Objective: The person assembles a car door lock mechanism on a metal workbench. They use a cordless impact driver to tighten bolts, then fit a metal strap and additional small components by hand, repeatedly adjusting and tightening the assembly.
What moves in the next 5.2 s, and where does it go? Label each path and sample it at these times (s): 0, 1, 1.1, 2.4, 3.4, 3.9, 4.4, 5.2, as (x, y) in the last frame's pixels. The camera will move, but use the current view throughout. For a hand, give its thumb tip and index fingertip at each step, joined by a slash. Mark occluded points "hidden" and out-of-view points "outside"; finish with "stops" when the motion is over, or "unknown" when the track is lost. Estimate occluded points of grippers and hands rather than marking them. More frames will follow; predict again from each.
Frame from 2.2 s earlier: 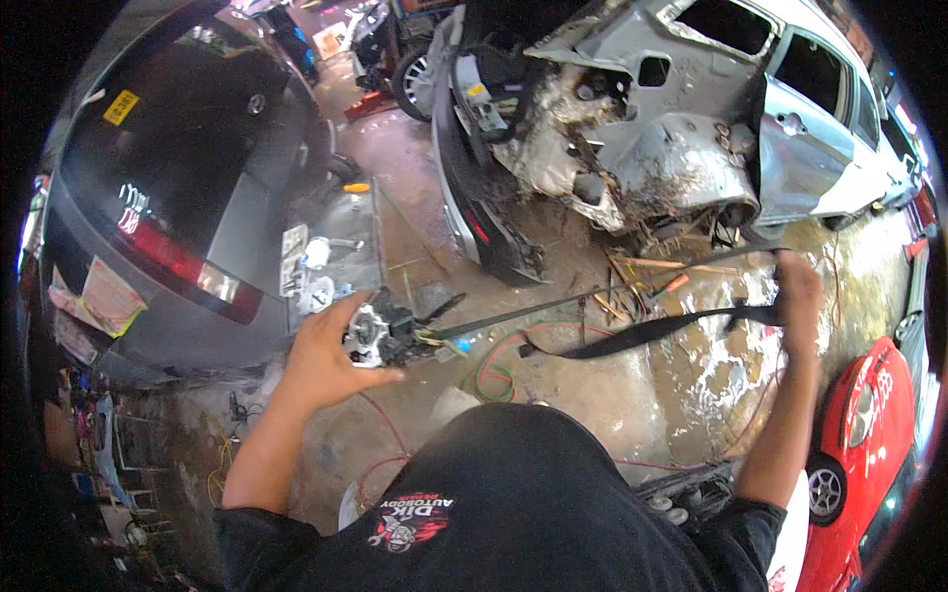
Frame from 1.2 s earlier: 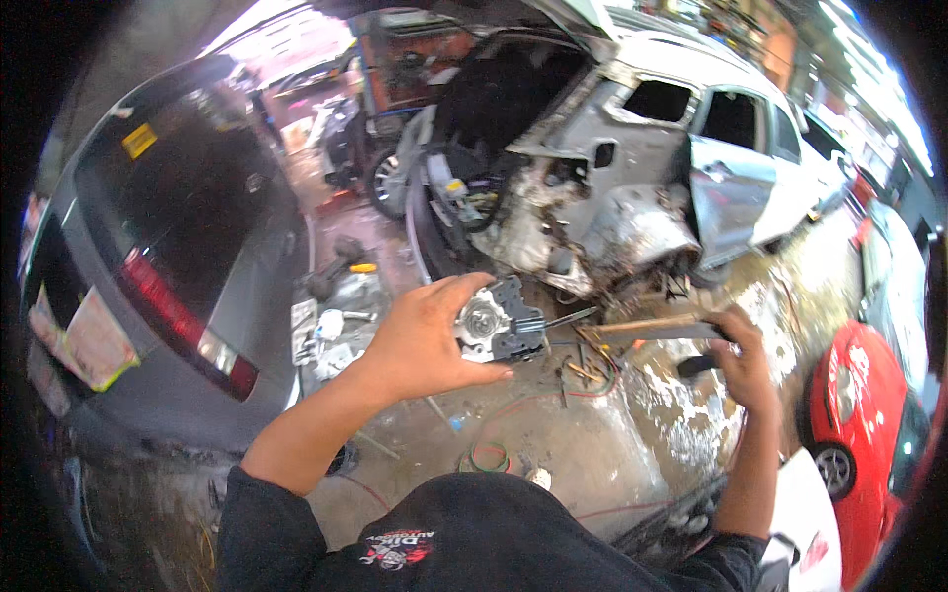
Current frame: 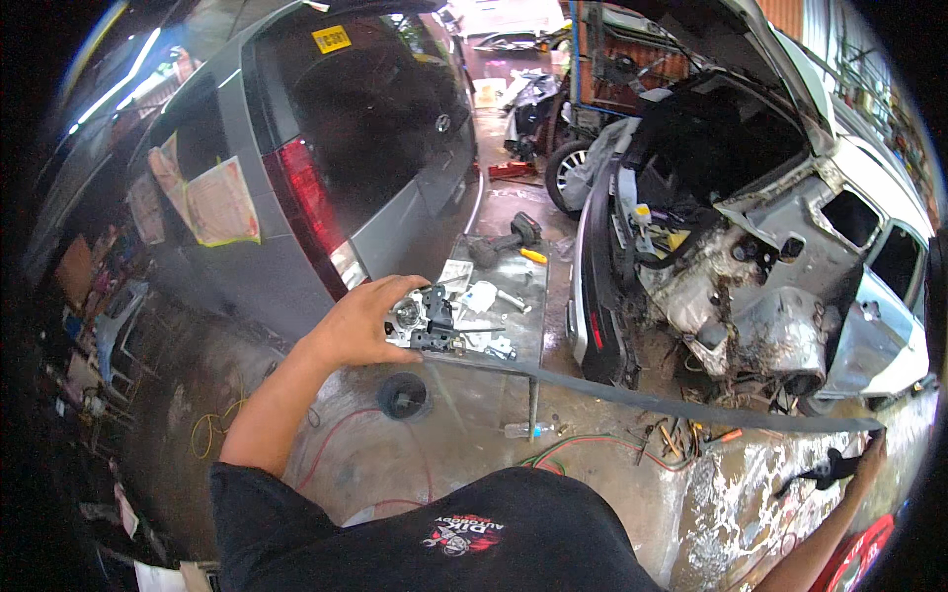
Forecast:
seat belt retractor mechanism: (419, 320) (613, 386) (611, 386) (564, 452) (561, 453) (562, 451) (552, 452) (567, 456)
black seat belt strap: (667, 406) (667, 421) (666, 420) (658, 437) (645, 455) (632, 460) (705, 439) (638, 476)
left hand: (414, 357)/(425, 283) (600, 424)/(619, 344) (598, 423)/(616, 345) (569, 489)/(555, 421) (550, 466)/(561, 443) (551, 461)/(559, 441) (541, 460)/(549, 442) (552, 466)/(563, 448)
right hand: (881, 430)/(876, 423) (704, 446)/(705, 431) (699, 446)/(700, 432) (699, 417)/(687, 403) (679, 452)/(662, 437) (673, 454)/(655, 439) (804, 366)/(799, 356) (667, 472)/(657, 459)

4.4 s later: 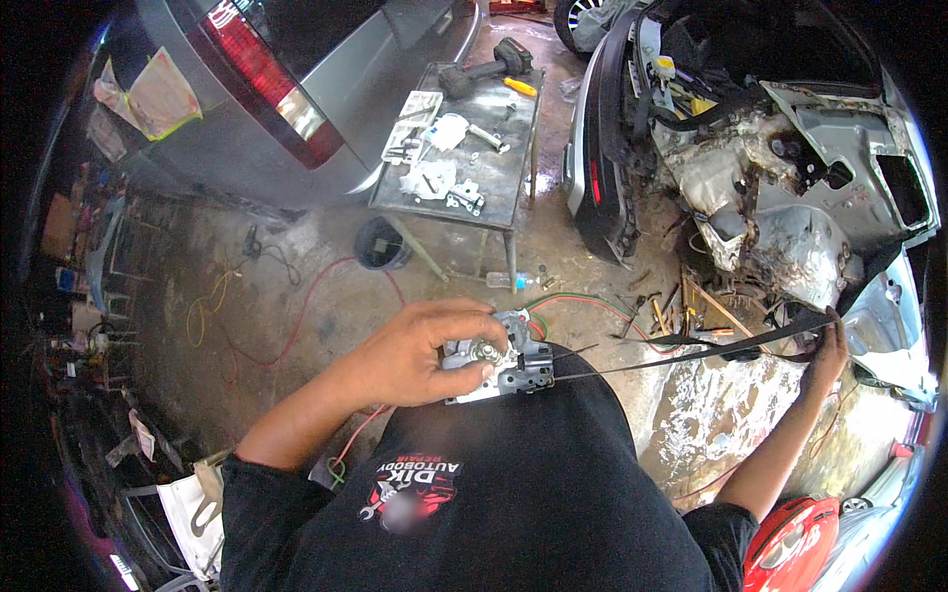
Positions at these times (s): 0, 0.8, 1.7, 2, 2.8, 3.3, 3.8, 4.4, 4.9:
seat belt retractor mechanism: (502, 360) (521, 369) (523, 389) (504, 372) (451, 267) (455, 244) (468, 221) (449, 208) (444, 201)
black seat belt strap: (704, 352) (616, 396) (597, 377) (572, 350) (507, 220) (513, 202) (513, 186) hidden hidden
silver metal cover plate: (465, 197) (465, 197) (465, 197) (465, 197) (469, 192) (488, 176) (493, 119) (455, 145) (439, 166)
left hand: (485, 369)/(500, 344) (499, 380)/(518, 356) (514, 416)/(527, 346) (496, 402)/(497, 324) (455, 296)/(454, 232) (463, 260)/(448, 215) (471, 245)/(466, 195) (398, 192)/(457, 186) (392, 183)/(456, 181)
right hand: (830, 324)/(828, 309) (652, 402)/(643, 381) (612, 382)/(602, 362) (584, 363)/(571, 333) (481, 221)/(482, 190) (501, 197)/(500, 177) (522, 136)/(530, 129) (511, 175)/(487, 134) (494, 211)/(476, 172)

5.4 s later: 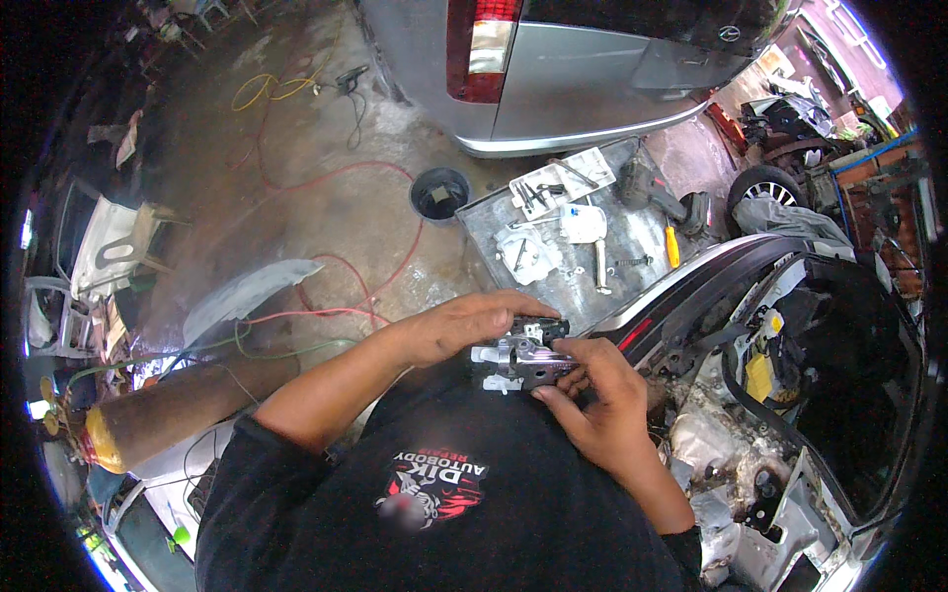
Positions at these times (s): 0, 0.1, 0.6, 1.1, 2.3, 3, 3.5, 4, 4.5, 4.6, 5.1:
seat belt retractor mechanism: (518, 352) (519, 351) (518, 355) (497, 363) (524, 348) (521, 348) (517, 345) (503, 350) (471, 359) stops
black seat belt strap: hidden hidden hidden hidden hidden hidden (580, 374) (572, 373) (531, 359) (528, 360) (522, 353)
silver metal cover plate: (539, 363) (540, 364) (627, 367) (523, 380) (546, 354) (546, 355) (547, 352) (534, 356) (498, 361) stops
left hand: (505, 318)/(548, 322) (506, 320)/(548, 321) (505, 325)/(546, 320) (502, 308)/(530, 332) (515, 315)/(555, 317) (517, 373)/(550, 316) (512, 361)/(540, 311) (499, 364)/(521, 312) (462, 375)/(483, 323) (459, 378)/(479, 325) (453, 370)/(475, 321)
right hand: (546, 388)/(560, 348) (550, 385)/(561, 353) (654, 340)/(647, 303) (526, 384)/(511, 382) (556, 384)/(563, 349) (552, 388)/(561, 354) (557, 377)/(566, 338) (551, 379)/(557, 346) (595, 306)/(600, 292) (581, 296)/(585, 282) (577, 284)/(579, 274)

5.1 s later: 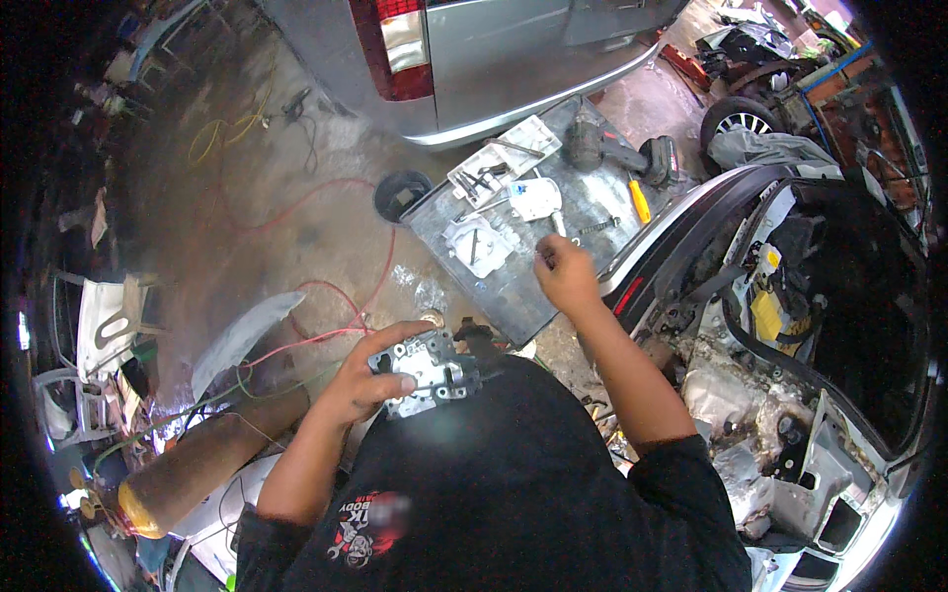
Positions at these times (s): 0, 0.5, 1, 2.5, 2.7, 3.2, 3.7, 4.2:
seat belt retractor mechanism: (425, 371) (447, 355) (455, 351) (462, 350) (462, 348) (454, 355) (458, 373) (463, 383)
silver metal cover plate: (434, 374) (456, 356) (465, 352) (474, 345) (473, 342) (465, 348) (467, 373) (474, 384)
small metal screw: (541, 255) (510, 371) (508, 373) (488, 369) (481, 370) (471, 374) (477, 350) (519, 330)
left hand: (410, 388)/(430, 331) (431, 362)/(455, 319) (446, 353)/(467, 316) (459, 348)/(477, 319) (459, 352)/(477, 317) (458, 365)/(475, 320) (456, 389)/(473, 335) (462, 400)/(478, 342)
right hand: (542, 264)/(542, 253) (517, 380)/(524, 369) (512, 383)/(518, 373) (511, 378)/(499, 364) (504, 377)/(495, 366) (502, 390)/(490, 380) (494, 356)/(485, 344) (509, 354)/(508, 334)

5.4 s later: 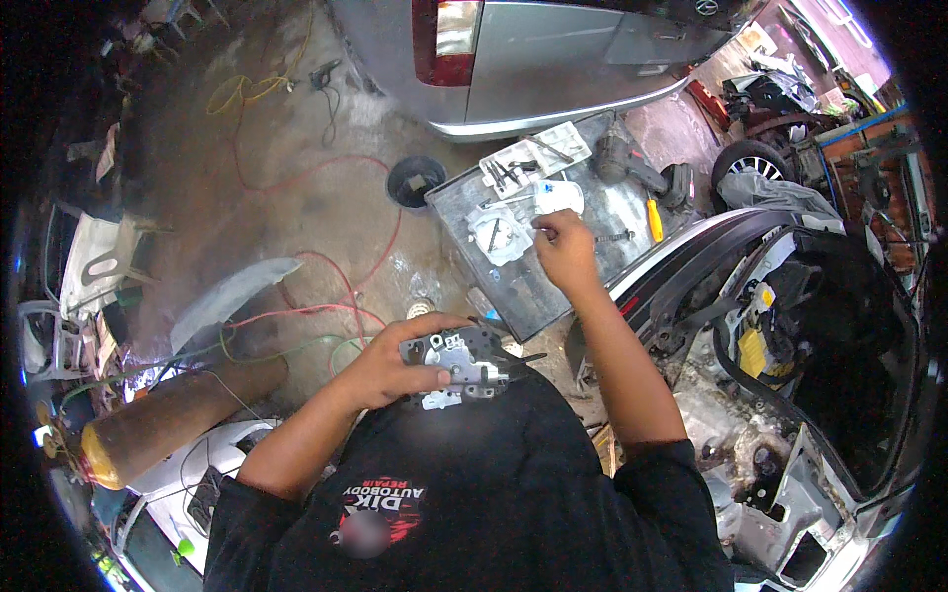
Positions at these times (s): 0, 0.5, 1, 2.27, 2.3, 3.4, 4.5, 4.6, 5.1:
seat belt retractor mechanism: (455, 366) (450, 357) (446, 352) stops
silver metal cover plate: (465, 367) (461, 360) (458, 355) (457, 349) stops
small metal screw: (539, 231) (549, 268) hidden hidden hidden hidden hidden hidden hidden
left hand: (448, 382)/(466, 329) (441, 374)/(461, 321) (438, 368)/(458, 317) (438, 362)/(459, 312) stops
right hand: (539, 236)/(539, 227) (545, 274)/(549, 271) (534, 277)/(540, 263) (562, 260)/(562, 245) (562, 260)/(562, 245) (584, 251)/(597, 234) (574, 256)/(573, 239) (570, 257)/(568, 240) (530, 251)/(527, 238)

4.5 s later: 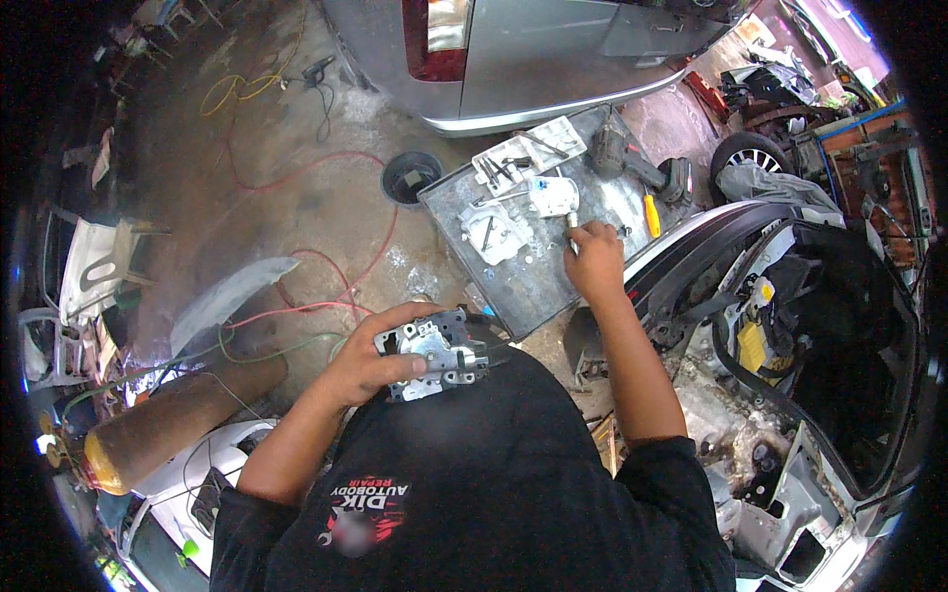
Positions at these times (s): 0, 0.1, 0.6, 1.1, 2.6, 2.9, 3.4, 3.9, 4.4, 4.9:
seat belt retractor mechanism: (431, 354) (430, 353) (432, 353) (426, 353) (346, 314) (278, 303) (202, 288) (216, 278) (224, 275) (376, 319)
black seat belt strap: hidden hidden hidden hidden (497, 342) (504, 311) (463, 300) (465, 298) (466, 296) (495, 342)
silver metal cover plate: (441, 355) (441, 355) (443, 355) (437, 354) (351, 316) (281, 304) (203, 290) (218, 279) (229, 277) (383, 322)
left hand: (424, 370)/(444, 316) (424, 370)/(443, 315) (424, 369)/(444, 313) (416, 369)/(434, 313) (319, 326)/(364, 265) (247, 314)/(293, 259) (174, 291)/(214, 247) (186, 283)/(233, 239) (195, 279)/(238, 231) (359, 334)/(396, 272)
right hand: (569, 252)/(567, 235) (565, 254)/(563, 236) (523, 249)/(521, 235) (512, 237)/(506, 223) (551, 352)/(554, 344) (645, 320)/(640, 317) (661, 323)/(654, 320) (658, 325)/(649, 323) (646, 325)/(642, 320) (542, 360)/(548, 346)

